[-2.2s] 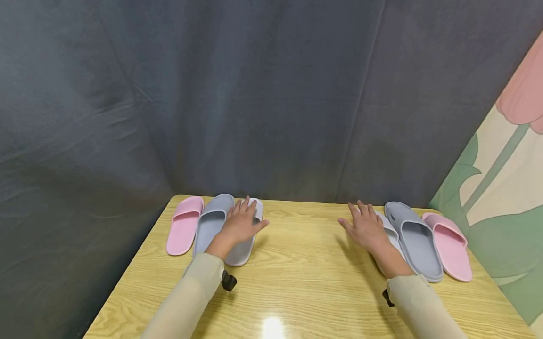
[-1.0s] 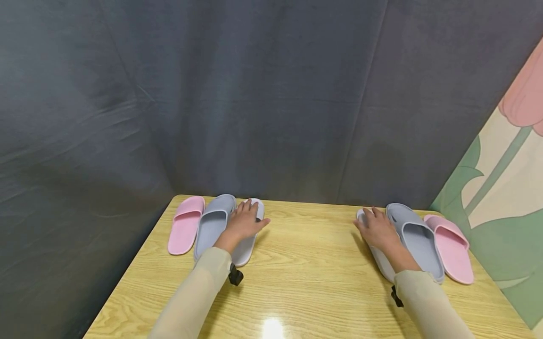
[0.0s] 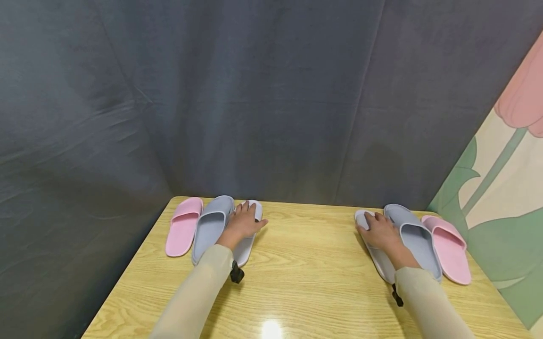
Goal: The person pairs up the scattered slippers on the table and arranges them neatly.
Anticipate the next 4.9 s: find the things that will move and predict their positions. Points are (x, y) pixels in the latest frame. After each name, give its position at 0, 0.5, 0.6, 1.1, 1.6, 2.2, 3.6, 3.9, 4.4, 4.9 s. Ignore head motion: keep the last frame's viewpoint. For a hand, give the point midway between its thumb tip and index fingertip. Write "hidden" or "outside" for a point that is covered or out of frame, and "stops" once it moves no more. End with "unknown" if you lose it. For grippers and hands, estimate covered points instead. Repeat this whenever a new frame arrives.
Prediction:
light gray open-toe slipper: (245, 236) (246, 234) (246, 234) (247, 235) (248, 235) (248, 236) (256, 232) (259, 232) (262, 233) (266, 234)
light gray open-toe slipper: (378, 247) (377, 246) (377, 246) (374, 247) (374, 248) (373, 247) (365, 242) (363, 242) (358, 240) (354, 239)
left hand: (267, 211) (265, 212) (265, 213) (267, 212) (267, 213) (267, 212) (275, 208) (278, 207) (281, 208) (285, 209)
right hand: (367, 220) (366, 222) (366, 222) (365, 222) (366, 222) (366, 220) (359, 213) (356, 213) (352, 212) (348, 211)

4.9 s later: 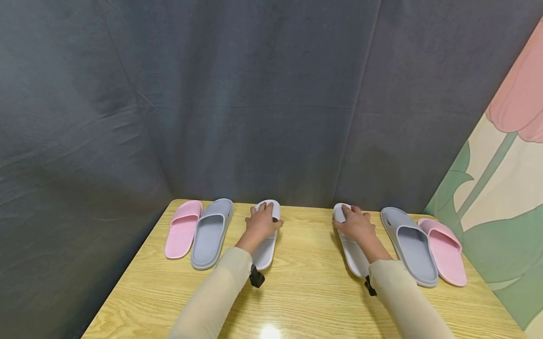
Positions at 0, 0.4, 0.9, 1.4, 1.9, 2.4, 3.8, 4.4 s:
light gray open-toe slipper: (265, 235) (269, 237) (272, 237) (276, 237) (279, 237) (282, 238) (289, 238) (290, 240)
light gray open-toe slipper: (351, 240) (348, 240) (344, 240) (341, 240) (337, 241) (333, 240) (325, 241) (324, 242)
left hand: (283, 211) (288, 213) (291, 213) (294, 213) (297, 213) (300, 214) (307, 214) (305, 217)
right hand: (346, 214) (342, 214) (338, 213) (335, 213) (330, 214) (327, 213) (321, 213) (321, 215)

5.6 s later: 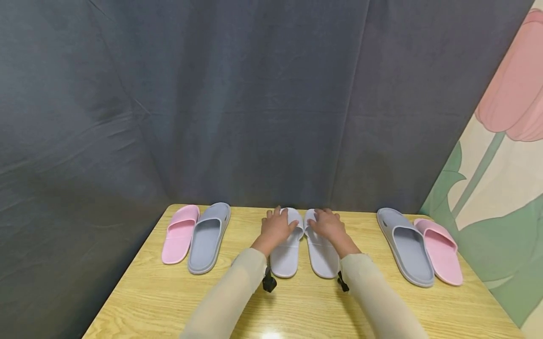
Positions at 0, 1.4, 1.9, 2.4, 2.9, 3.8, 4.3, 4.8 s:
right hand: (319, 216) (333, 213) (339, 212) (349, 213) (357, 215) (377, 216) (386, 218) (389, 218)

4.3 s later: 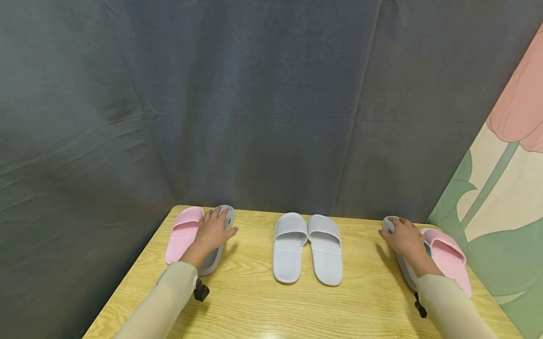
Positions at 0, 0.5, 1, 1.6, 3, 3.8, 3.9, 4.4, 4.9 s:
blue-gray closed-toe slipper: (411, 256) (411, 256) (411, 256) (410, 255) (409, 255) (406, 254) (405, 254) (401, 252) (393, 250)

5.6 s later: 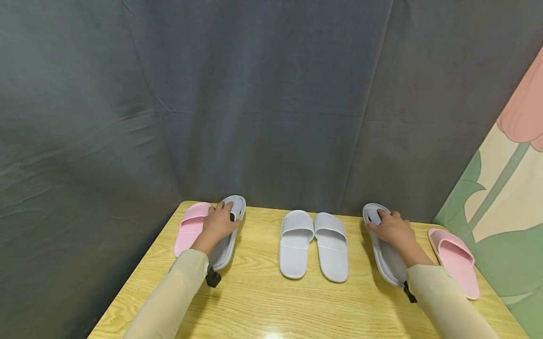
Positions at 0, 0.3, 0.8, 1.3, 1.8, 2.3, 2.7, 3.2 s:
blue-gray closed-toe slipper: (386, 245) (377, 243) (364, 240) (352, 238) (341, 237) (330, 236) (320, 234) (312, 233)
right hand: (380, 218) (373, 216) (359, 213) (346, 211) (336, 209) (326, 208) (314, 205) (306, 205)

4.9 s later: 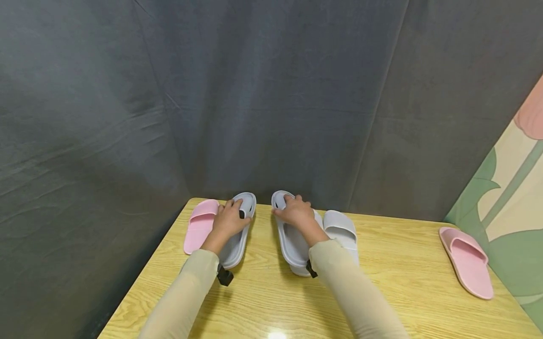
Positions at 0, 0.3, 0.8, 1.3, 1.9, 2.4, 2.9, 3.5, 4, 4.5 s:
blue-gray closed-toe slipper: (291, 230) (287, 231) (281, 232) (276, 233) (274, 235) (271, 235) stops
right hand: (285, 203) (282, 203) (277, 206) (275, 207) (273, 209) (272, 210) (271, 211) (270, 212) (271, 212) (273, 207)

